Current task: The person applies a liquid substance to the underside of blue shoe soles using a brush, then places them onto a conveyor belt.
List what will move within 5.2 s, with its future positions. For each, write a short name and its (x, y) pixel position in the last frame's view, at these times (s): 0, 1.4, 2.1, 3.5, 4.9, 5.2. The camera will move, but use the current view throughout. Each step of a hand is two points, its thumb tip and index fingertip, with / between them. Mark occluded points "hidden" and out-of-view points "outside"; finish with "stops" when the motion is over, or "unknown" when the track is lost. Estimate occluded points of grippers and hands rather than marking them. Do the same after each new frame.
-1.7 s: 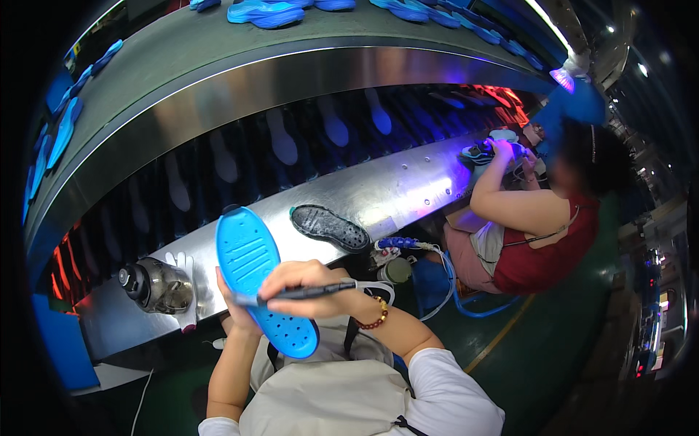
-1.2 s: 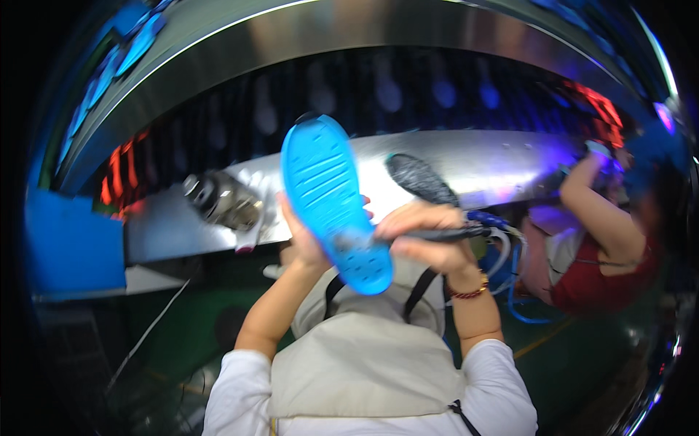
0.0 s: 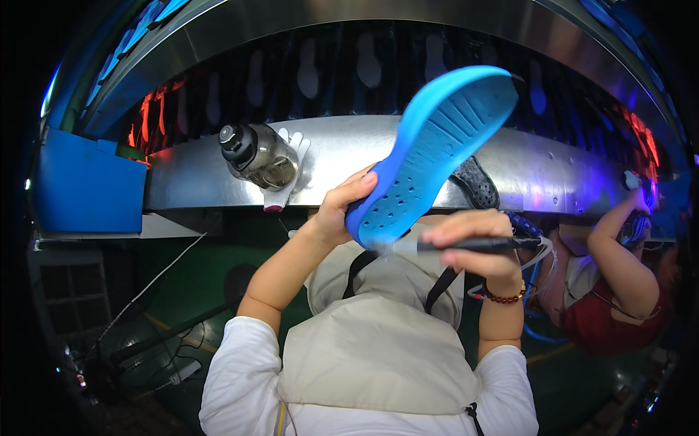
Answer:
black-handled glue brush with tube: (453, 245) (455, 227) (426, 253) (441, 240) (463, 244) (504, 161)
blue shoe sole: (431, 153) (362, 186) (368, 191) (400, 129) (397, 207) (403, 175)
left hand: (368, 175)/(415, 168) (326, 145)/(386, 150) (319, 149)/(388, 145) (344, 146)/(390, 132) (369, 186)/(396, 190) (368, 162)/(405, 165)
right hand: (441, 260)/(434, 241) (445, 233)/(443, 216) (405, 252)/(404, 242) (428, 251)/(427, 234) (451, 259)/(440, 240) (486, 155)/(483, 144)

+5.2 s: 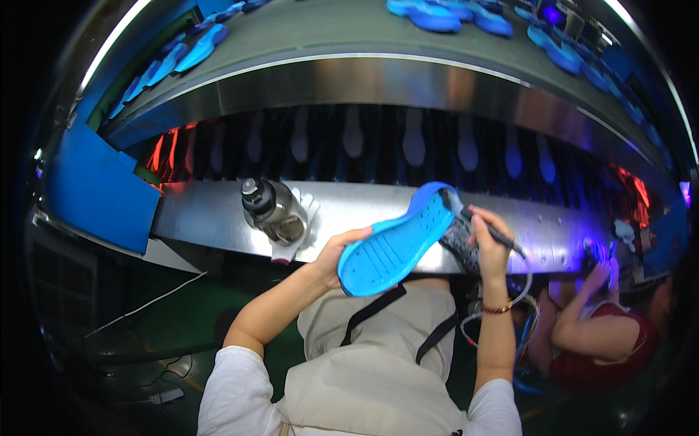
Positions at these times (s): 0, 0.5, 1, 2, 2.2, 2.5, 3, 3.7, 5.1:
black-handled glue brush with tube: (484, 226) (480, 214) hidden hidden hidden hidden hidden hidden (439, 262)
blue shoe sole: (398, 240) (270, 24) (252, 28) (252, 28) (252, 28) (252, 28) (252, 28) (252, 28) hidden
blue shoe sole: (424, 13) (424, 13) (424, 13) (417, 10) (417, 11) (417, 10) (413, 11) (400, 6) (400, 273)
left hand: (369, 227)/(399, 231) (225, 47)/(264, 21) (388, 44)/(360, 31) (416, 25)/(404, 12) (418, 25)/(405, 14) (418, 27)/(405, 16) (418, 27)/(405, 17) (421, 33)/(405, 24) (355, 244)/(417, 252)
right hand: (468, 221)/(466, 212) (468, 208)/(472, 185) (465, 117)/(472, 77) (464, 116)/(474, 78) (464, 115)/(475, 79) (461, 116)/(472, 79) (466, 117)/(475, 80) (464, 121)/(476, 85) (436, 266)/(432, 252)

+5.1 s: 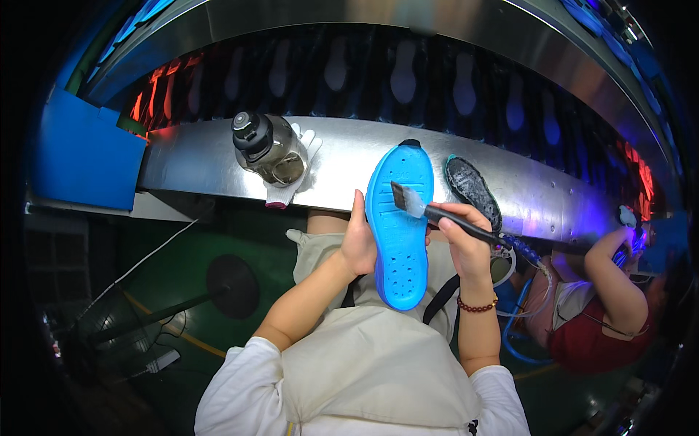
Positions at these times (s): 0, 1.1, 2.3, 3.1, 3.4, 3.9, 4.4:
black-handled glue brush with tube: (446, 218) (451, 212) (450, 243) (464, 288) (468, 285) (461, 243) (454, 256)
blue shoe sole: (400, 226) (403, 220) (387, 143) (425, 248) (409, 235) (379, 199) (383, 208)
left hand: (350, 189)/(420, 203) (356, 181)/(422, 191) (325, 161)/(402, 148) (407, 222)/(417, 232) (381, 208)/(394, 220) (347, 157)/(407, 169) (333, 158)/(407, 167)
right hand: (442, 222)/(439, 206) (436, 215)/(431, 200) (439, 254)/(435, 237) (448, 300)/(439, 286) (454, 287)/(446, 276) (449, 250)/(447, 231) (427, 270)/(424, 257)

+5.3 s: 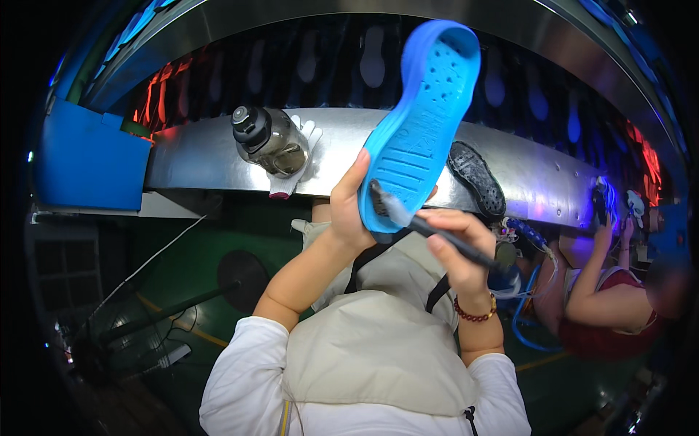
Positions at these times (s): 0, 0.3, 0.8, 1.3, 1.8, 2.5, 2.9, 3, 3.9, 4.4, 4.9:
black-handled glue brush with tube: (435, 232) (423, 258) (431, 287) (454, 266) (482, 250) (510, 184) (526, 121) (523, 91) (509, 62) (513, 65) (492, 93)
blue shoe sole: (419, 129) (410, 122) (428, 131) (437, 213) (421, 201) (354, 5) outside stops
left hand: (354, 146)/(411, 137) (351, 139)/(404, 125) (369, 129)/(423, 135) (416, 185)/(426, 204) (400, 179)/(417, 191) (271, 6)/outside outside outside outside outside outside
right hand: (428, 245)/(427, 226) (421, 255)/(422, 236) (411, 288)/(407, 275) (444, 272)/(433, 263) (464, 262)/(455, 242) (502, 183)/(497, 170) (510, 97)/(537, 62) (512, 75)/(533, 38) (511, 52)/(520, 22) (516, 52)/(526, 25) (496, 90)/(502, 61)

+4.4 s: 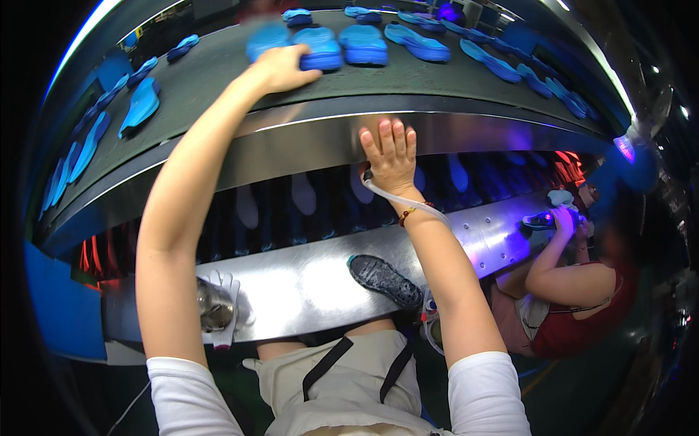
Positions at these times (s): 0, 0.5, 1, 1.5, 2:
black-handled glue brush with tube: (367, 174) (356, 212) (403, 310) (358, 300) (357, 377)
blue shoe sole: (269, 41) (213, 120) (291, 325) (325, 348) (290, 333)
blue shoe sole: (318, 48) (334, 59) (334, 59) (334, 59) hidden
left hand: (315, 72)/(304, 51) (184, 126)/(186, 124) (278, 317)/(312, 309) (284, 325)/(340, 318) (252, 313)/(304, 303)
right hand: (371, 154)/(363, 129) (361, 205)/(354, 177) (392, 310)/(389, 299) (351, 301)/(347, 292) (345, 378)/(338, 369)

